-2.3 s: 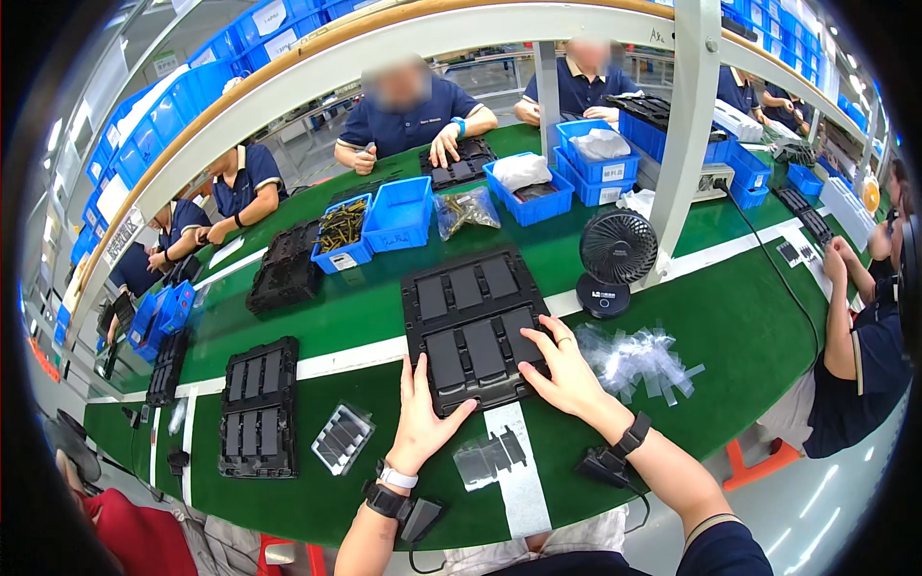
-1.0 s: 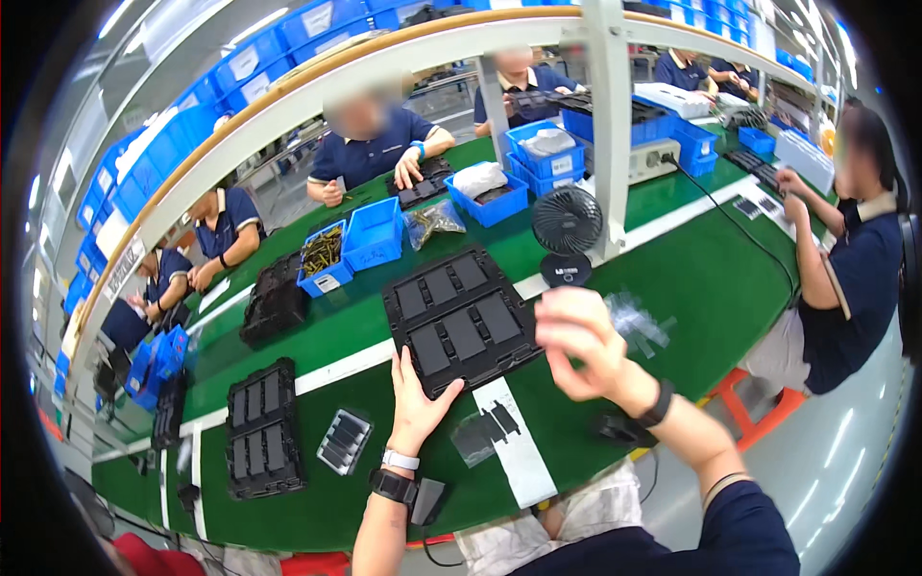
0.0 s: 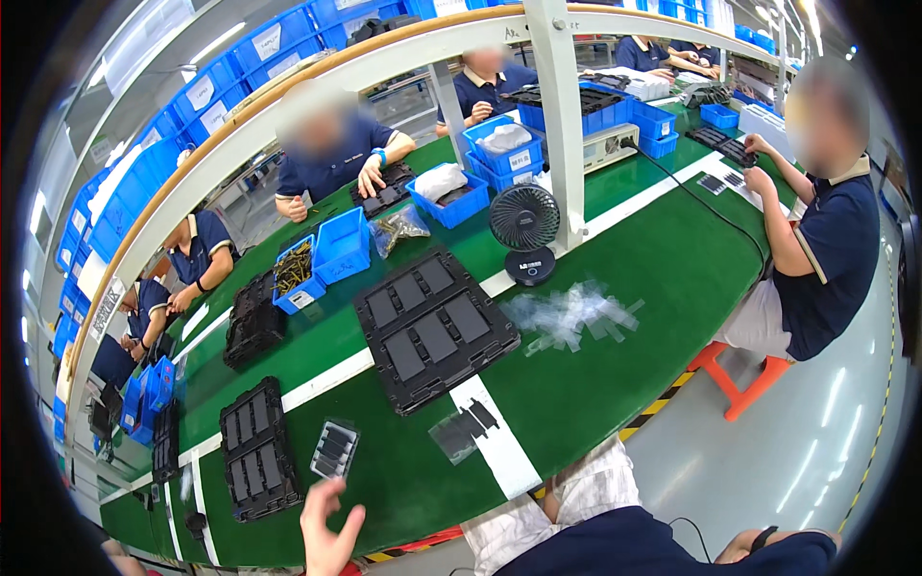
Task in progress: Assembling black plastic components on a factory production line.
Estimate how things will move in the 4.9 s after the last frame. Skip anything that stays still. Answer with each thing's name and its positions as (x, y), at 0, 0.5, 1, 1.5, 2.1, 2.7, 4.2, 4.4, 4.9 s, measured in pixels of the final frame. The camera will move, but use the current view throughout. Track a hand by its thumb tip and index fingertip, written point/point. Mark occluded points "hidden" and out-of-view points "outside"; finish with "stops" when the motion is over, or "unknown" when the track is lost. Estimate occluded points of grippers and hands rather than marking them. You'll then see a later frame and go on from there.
left hand: (363, 510)/(345, 485) outside outside outside outside outside outside outside (360, 514)/(359, 527)
right hand: (720, 562)/(728, 552) (730, 548)/(739, 537) unknown

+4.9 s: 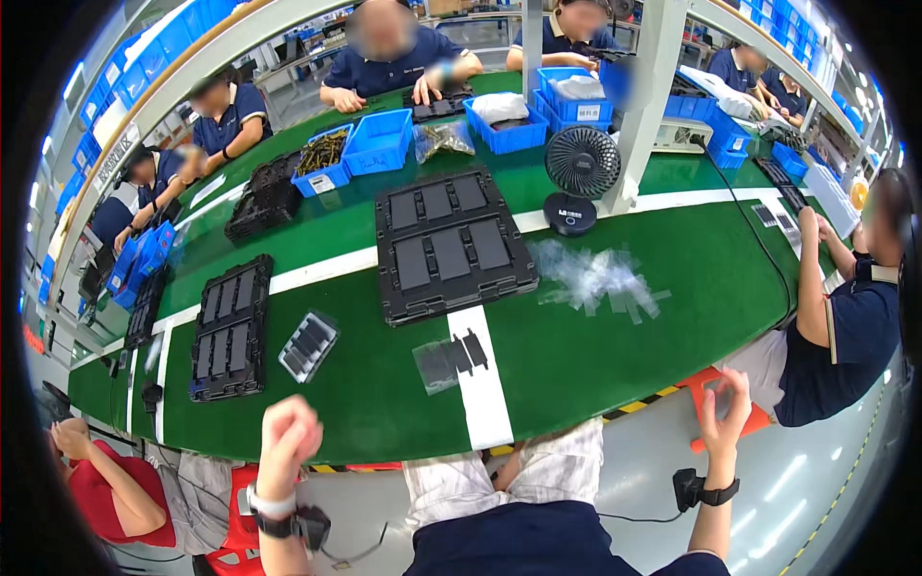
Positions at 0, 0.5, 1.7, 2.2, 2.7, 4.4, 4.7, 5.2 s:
left hand: (312, 424)/(308, 437) (410, 279)/(386, 242) (392, 276)/(366, 237) (408, 289)/(375, 242) (411, 289)/(374, 241) (427, 307)/(380, 255) (435, 322)/(384, 257) unknown
right hand: (706, 395)/(715, 375) (551, 320)/(534, 290) (535, 254)/(527, 232) (530, 262)/(523, 242) (529, 262)/(522, 242) (530, 258)/(560, 198) (519, 272)/(554, 207) (504, 308)/(532, 225)

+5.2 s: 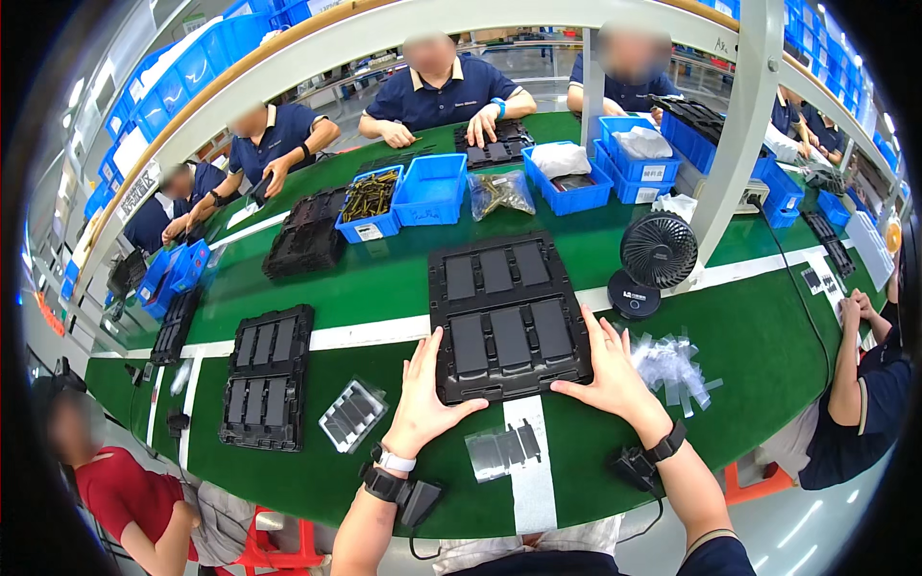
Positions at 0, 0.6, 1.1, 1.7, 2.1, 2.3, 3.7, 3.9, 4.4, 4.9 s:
right hand: (553, 388)/(589, 304) (552, 379)/(584, 305) (570, 355)/(592, 296) (571, 354)/(582, 304) (567, 364)/(566, 333) (578, 354)/(577, 332) (570, 369)/(564, 345) stops

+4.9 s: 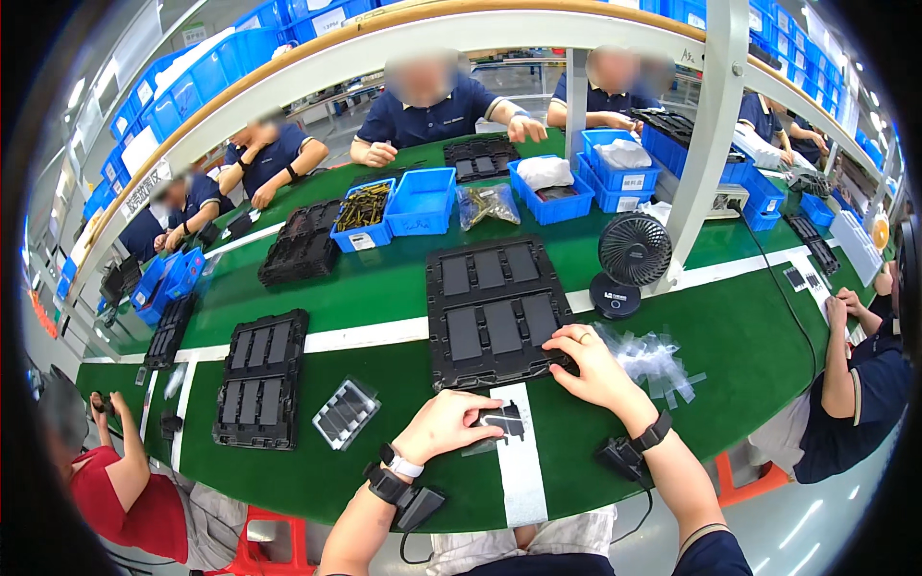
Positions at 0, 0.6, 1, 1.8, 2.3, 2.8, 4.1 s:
left hand: (499, 434)/(501, 402) (496, 432)/(498, 402) (496, 433)/(497, 402) (498, 431)/(499, 399) (497, 405)/(493, 374) (498, 421)/(501, 410) (502, 416)/(505, 405)
right hand: (554, 370)/(550, 346) (552, 369)/(547, 346) (549, 370)/(545, 348) (516, 423)/(503, 391) (519, 416)/(501, 383) (524, 418)/(504, 383) (524, 411)/(506, 376)

